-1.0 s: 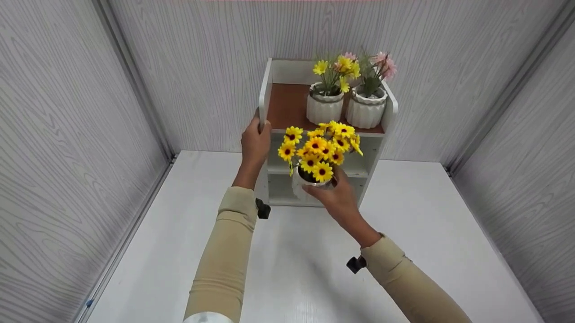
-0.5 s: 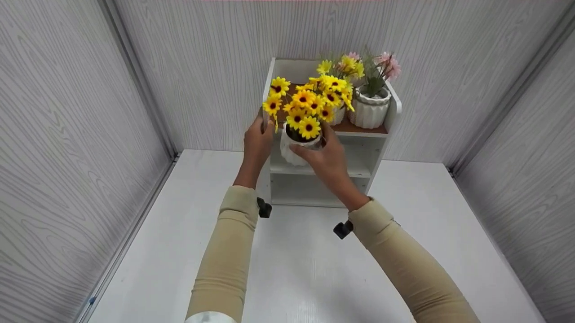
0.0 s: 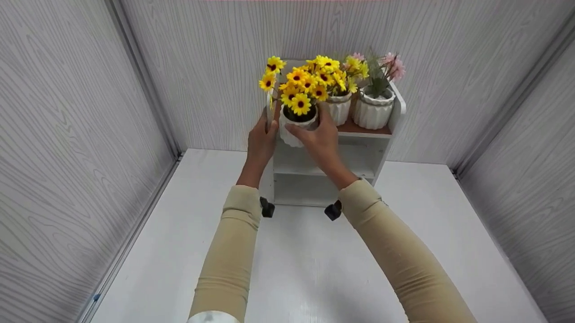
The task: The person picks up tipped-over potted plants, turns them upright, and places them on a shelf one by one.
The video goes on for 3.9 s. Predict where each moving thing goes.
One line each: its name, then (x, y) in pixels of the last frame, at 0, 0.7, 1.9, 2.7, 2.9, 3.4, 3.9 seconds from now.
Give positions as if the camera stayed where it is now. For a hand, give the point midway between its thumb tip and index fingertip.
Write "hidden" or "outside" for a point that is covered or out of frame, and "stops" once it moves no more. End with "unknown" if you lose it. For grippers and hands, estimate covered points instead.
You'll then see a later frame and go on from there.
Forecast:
white ribbed pot with yellow sunflowers: (298, 116) (297, 105) (295, 95) (293, 90) stops
right hand: (294, 108) (296, 99) (296, 89) (297, 86) unknown

